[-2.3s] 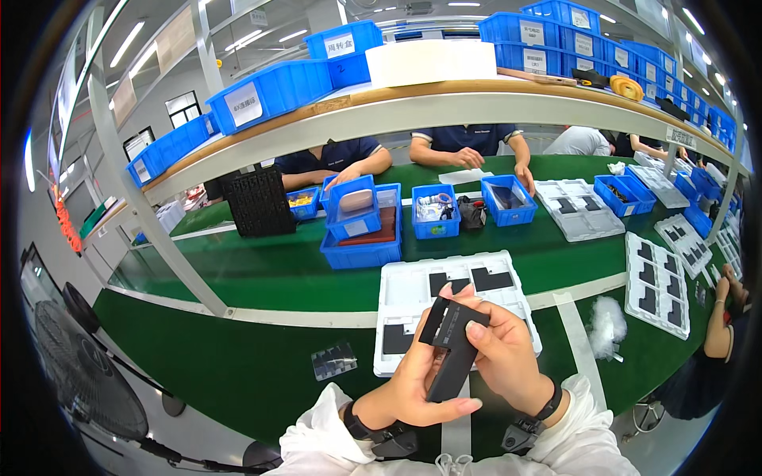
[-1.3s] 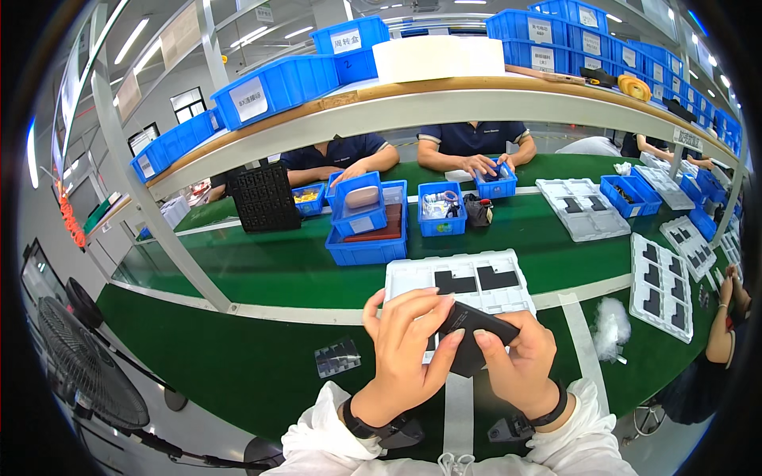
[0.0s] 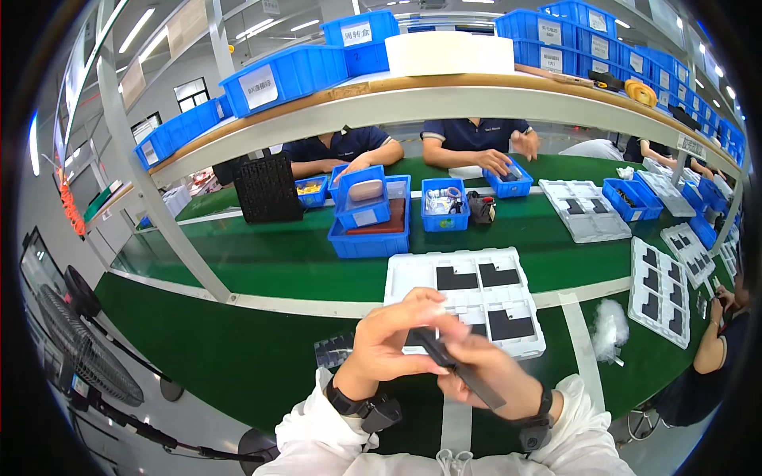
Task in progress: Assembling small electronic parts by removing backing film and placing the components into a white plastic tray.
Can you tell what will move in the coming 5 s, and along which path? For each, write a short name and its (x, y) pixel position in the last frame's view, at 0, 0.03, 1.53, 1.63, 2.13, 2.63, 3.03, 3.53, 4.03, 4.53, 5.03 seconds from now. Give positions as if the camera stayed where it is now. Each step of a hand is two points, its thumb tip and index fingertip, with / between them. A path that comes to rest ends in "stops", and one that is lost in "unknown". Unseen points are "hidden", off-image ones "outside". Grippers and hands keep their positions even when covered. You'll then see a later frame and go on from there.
black L-shaped battery: (455, 364) (454, 368) (426, 283) (424, 283) (418, 279) (410, 282) stops
glossy sheet of black stickers: (333, 351) (333, 351) (333, 351) (333, 351) (341, 350) (335, 343) (412, 359) (457, 375) (477, 388) (448, 385) (443, 405)
clear backing film: hidden hidden hidden hidden hidden hidden hidden hidden (492, 391) (487, 385) (611, 314)
left hand: (439, 380)/(438, 309) (441, 379)/(438, 316) (354, 336)/(357, 318) (348, 350)/(346, 329) (356, 362)/(351, 332) (353, 355)/(346, 325) (426, 382)/(430, 336) (463, 367)/(464, 338) (482, 384)/(485, 358) (468, 380)/(469, 356) (443, 398)/(442, 382)
right hand: (449, 339)/(438, 360) (449, 342)/(435, 367) (446, 272)/(447, 281) (440, 273)/(442, 281) (434, 273)/(443, 278) (430, 292)/(440, 286) (456, 351)/(462, 341) (495, 368)/(504, 358) (506, 381)/(519, 369) (527, 379)/(529, 367) (607, 344)/(611, 327)

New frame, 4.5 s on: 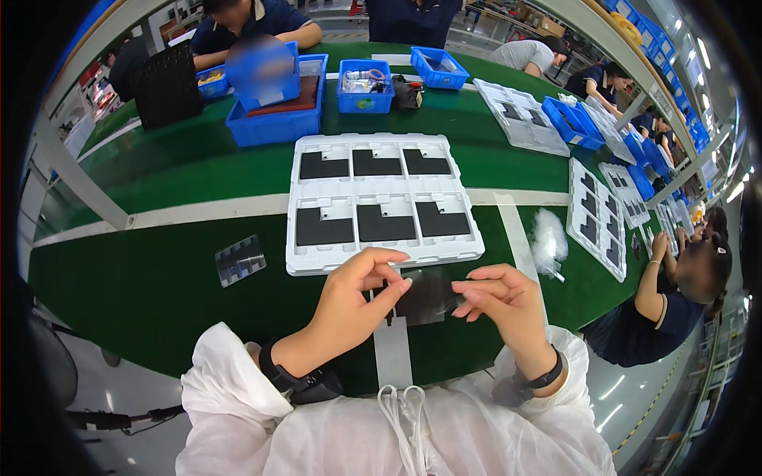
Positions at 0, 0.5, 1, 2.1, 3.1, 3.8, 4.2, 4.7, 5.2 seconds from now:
black L-shaped battery: (376, 164) (376, 164) (376, 164) (376, 164) (416, 224) (409, 319) (415, 315) (425, 302) (434, 308)
glossy sheet of black stickers: (383, 300) (369, 321) (362, 321) stops
clear backing film: (426, 295) (551, 229) hidden hidden hidden hidden hidden hidden hidden
left hand: (405, 290)/(404, 260) (372, 310)/(369, 290) (361, 304)/(343, 293) (363, 302)/(338, 290) (352, 258)/(339, 241) (352, 287)/(400, 276) (352, 282)/(409, 233) (399, 308)/(401, 245) (390, 300)/(407, 267)
right hand: (475, 291)/(475, 275) (545, 259)/(550, 242) (501, 176)/(497, 174) (485, 185)/(479, 181) (445, 218)/(445, 221) (444, 303)/(442, 304) (447, 310)/(445, 310) (486, 304)/(449, 297) (526, 284)/(411, 290)

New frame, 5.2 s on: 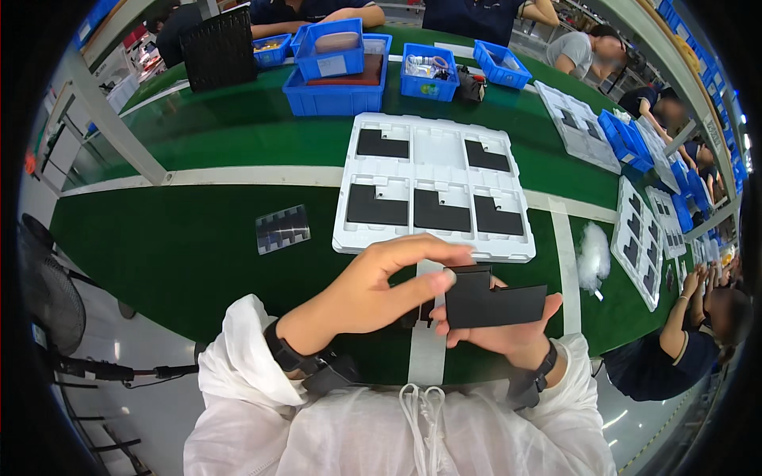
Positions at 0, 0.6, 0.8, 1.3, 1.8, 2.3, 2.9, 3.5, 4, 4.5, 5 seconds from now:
black L-shaped battery: (487, 301) (459, 319) (455, 317) (455, 317) (453, 317) (453, 317) (453, 318) (453, 316) (457, 322) (493, 308) (542, 236)
glossy sheet of black stickers: (417, 314) (405, 307) (405, 311) hidden hidden hidden hidden hidden (403, 305) (400, 300) (390, 322)
left hand: (441, 287)/(462, 256) (391, 354)/(416, 322) (389, 355)/(417, 326) unknown
right hand: (573, 290)/(461, 280) (459, 358)/(453, 312) (457, 359)/(450, 315) stops

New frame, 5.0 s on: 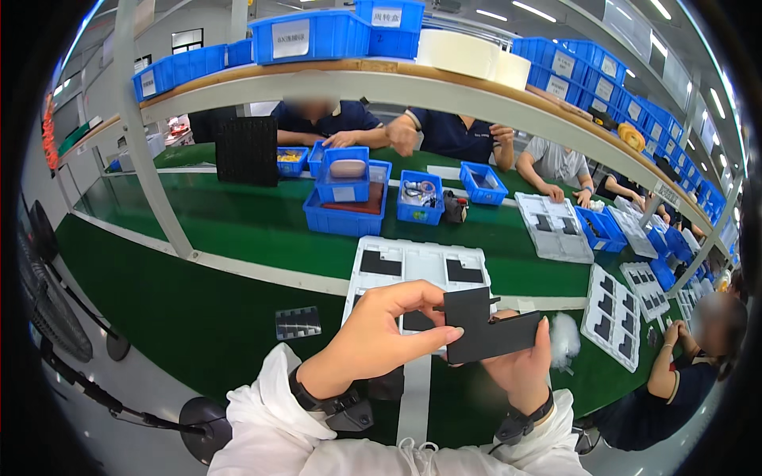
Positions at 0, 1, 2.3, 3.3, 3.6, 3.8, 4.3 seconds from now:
black L-shaped battery: (482, 330) (439, 339) (438, 340) (450, 346) stops
left hand: (455, 344)/(456, 316) (430, 350)/(420, 238) (444, 391)/(473, 293) (441, 390)/(483, 309) (445, 392)/(486, 307) stops
right hand: (546, 314)/(485, 314) (440, 319)/(418, 343) (471, 321)/(471, 309) (483, 332)/(492, 328) (500, 338)/(509, 334) (491, 329)/(502, 325) (487, 326)/(496, 325)

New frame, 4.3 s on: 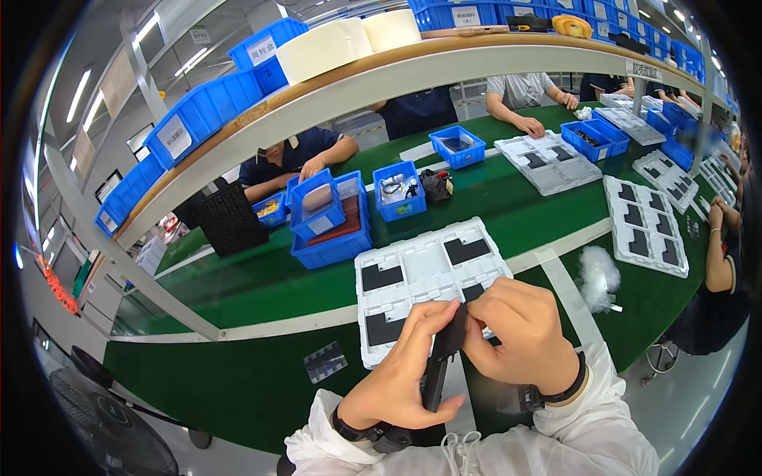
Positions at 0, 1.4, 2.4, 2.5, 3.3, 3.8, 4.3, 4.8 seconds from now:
black L-shaped battery: (443, 355) (443, 358) (439, 345) (440, 348) (443, 358) (427, 338) stops
left hand: (457, 395)/(461, 299) (467, 394)/(454, 300) (467, 373)/(425, 292) (466, 380)/(431, 295) (466, 383)/(438, 301) (450, 383)/(419, 286) (440, 419)/(405, 275) (436, 399)/(403, 269)
right hand: (475, 319)/(481, 318) (464, 354)/(475, 351) (462, 343)/(470, 338) (463, 343)/(467, 338) (455, 352)/(463, 345) (461, 303)/(473, 290) (440, 323)/(424, 307) (443, 322)/(437, 318)

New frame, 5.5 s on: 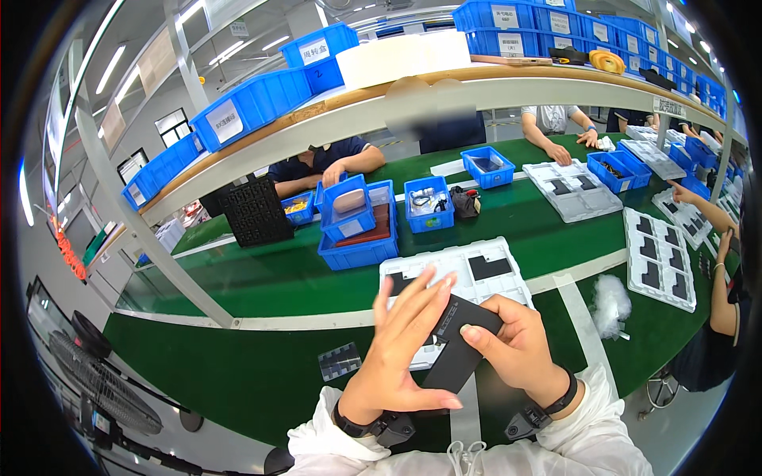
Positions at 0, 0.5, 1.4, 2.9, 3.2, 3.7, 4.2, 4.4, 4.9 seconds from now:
black L-shaped battery: (462, 342) (459, 336) (432, 354) (462, 258) (450, 274) (437, 281) stops
glossy sheet of black stickers: hidden hidden (429, 401) (429, 401) (438, 395) (439, 395) (437, 387) (437, 396) (440, 397)
left hand: (463, 411)/(448, 284) (490, 383)/(454, 290) (436, 358)/(425, 335) (436, 376)/(434, 361) (446, 405)/(438, 372) (452, 411)/(451, 377) (453, 397)/(448, 361) (447, 390)/(443, 353) (451, 392)/(443, 376)
right hand: (468, 330)/(468, 330) (466, 330)/(469, 325) (474, 310)/(442, 331) (478, 246)/(476, 255) (460, 259)/(466, 270) (459, 297)/(480, 296) (470, 381)/(475, 375) (470, 382)/(476, 375) (476, 388)/(487, 380)

